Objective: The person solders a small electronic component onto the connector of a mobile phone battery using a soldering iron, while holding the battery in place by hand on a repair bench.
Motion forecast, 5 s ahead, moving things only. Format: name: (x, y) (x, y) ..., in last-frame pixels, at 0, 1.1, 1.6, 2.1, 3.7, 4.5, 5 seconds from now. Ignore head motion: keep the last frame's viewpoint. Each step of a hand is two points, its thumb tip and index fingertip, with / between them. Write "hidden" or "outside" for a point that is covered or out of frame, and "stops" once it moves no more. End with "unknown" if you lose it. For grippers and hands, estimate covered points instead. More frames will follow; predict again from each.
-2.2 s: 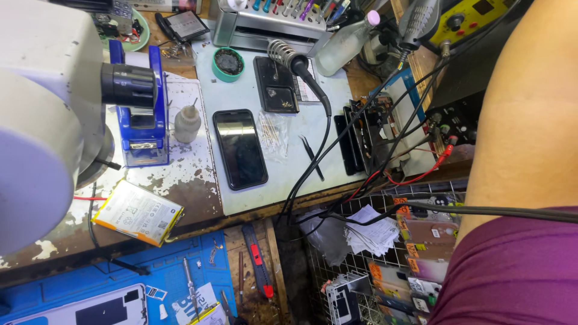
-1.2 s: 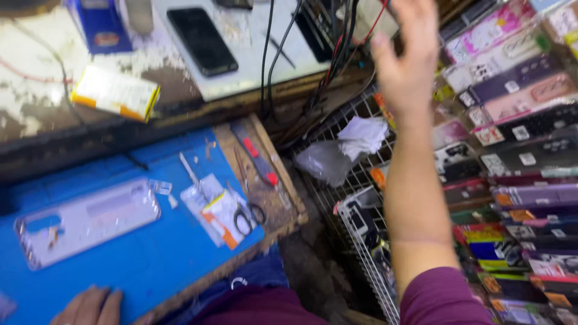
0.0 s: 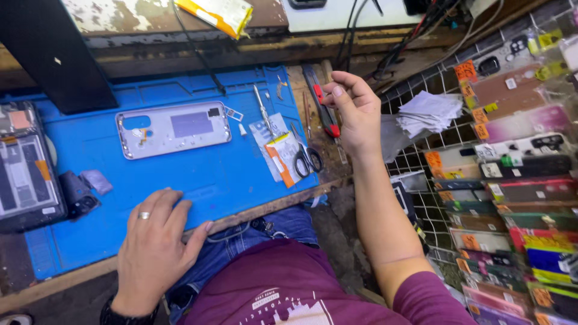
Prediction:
white phone battery with yellow edges: (217, 11) (217, 11) (217, 11) (216, 9) hidden (233, 44) (230, 45)
black-handled soldering iron: hidden hidden hidden hidden (313, 59) (309, 56) (328, 55)
left hand: (206, 226)/(188, 204) (172, 197)/(165, 179) (201, 67)/(201, 46) (207, 43)/(216, 21) unknown
right hand: (335, 91)/(334, 77) outside unknown

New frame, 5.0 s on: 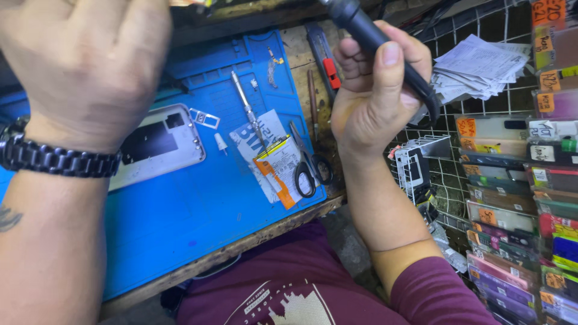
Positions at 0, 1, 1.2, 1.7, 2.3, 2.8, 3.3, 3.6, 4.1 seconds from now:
white phone battery with yellow edges: (181, 2) (133, 246) (133, 248) (136, 242) stops
black-handled soldering iron: (356, 23) (276, 208) (269, 215) (263, 222) (261, 232) stops
left hand: (139, 23)/(141, 14) (163, 272)/(162, 250) (161, 272)/(162, 251) (164, 266)/(165, 248) (166, 265)/(166, 247) stops
right hand: (396, 52)/(390, 39) (304, 212)/(304, 197) (293, 219)/(294, 207) (287, 229)/(286, 216) (277, 243)/(285, 225) (274, 249)/(284, 230) stops

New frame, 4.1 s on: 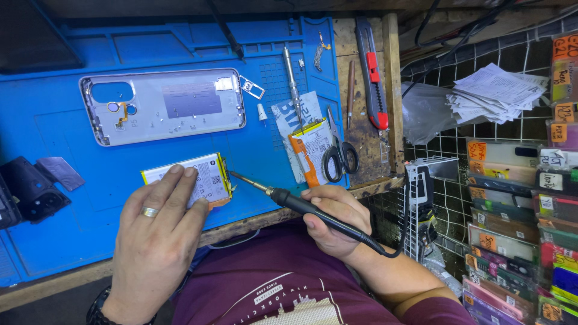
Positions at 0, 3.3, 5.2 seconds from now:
black-handled soldering iron: (292, 200) hidden outside
left hand: (203, 216)/(201, 200) (202, 204)/(193, 200) unknown
right hand: (303, 216)/(314, 201) outside outside

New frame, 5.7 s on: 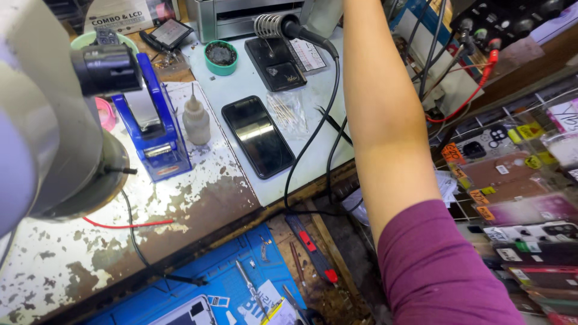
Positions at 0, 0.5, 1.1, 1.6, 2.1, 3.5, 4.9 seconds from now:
flux syringe with red stopper: hidden hidden (242, 277) (240, 289) (239, 289) (240, 292) (304, 236)

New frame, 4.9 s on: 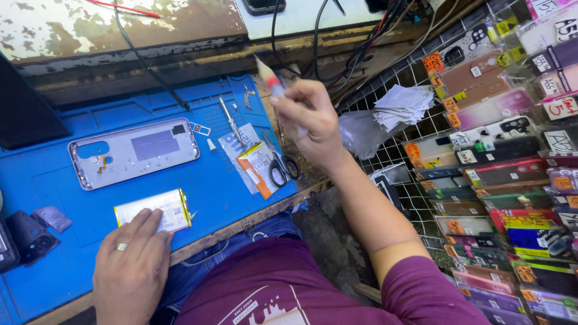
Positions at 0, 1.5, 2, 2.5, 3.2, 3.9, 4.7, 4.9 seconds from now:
black-handled soldering iron: hidden hidden hidden hidden (254, 192) (200, 178) (199, 194) (198, 200)
flux syringe with red stopper: (280, 95) (296, 131) stops
left hand: (171, 235)/(163, 233) (171, 235)/(163, 234) (174, 245)/(167, 244) (176, 243)/(166, 238) (178, 241)/(172, 233) stops
right hand: (279, 116)/(272, 101) (307, 124)/(311, 109) unknown

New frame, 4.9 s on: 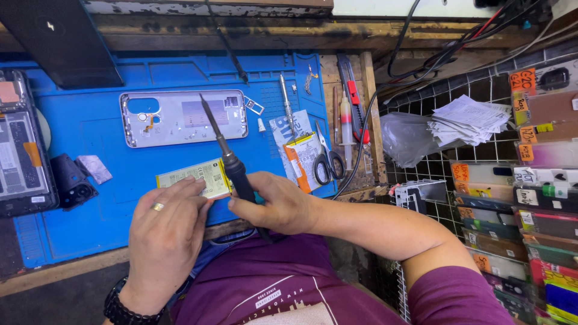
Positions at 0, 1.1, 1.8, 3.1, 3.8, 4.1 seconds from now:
black-handled soldering iron: (237, 174) (289, 194) (277, 214) stops
left hand: (207, 203)/(203, 200) (201, 219)/(208, 199) (204, 213)/(206, 201) stops
right hand: (241, 212)/(230, 207) (288, 216)/(291, 191) (284, 227)/(280, 213) (280, 224)/(279, 213) stops

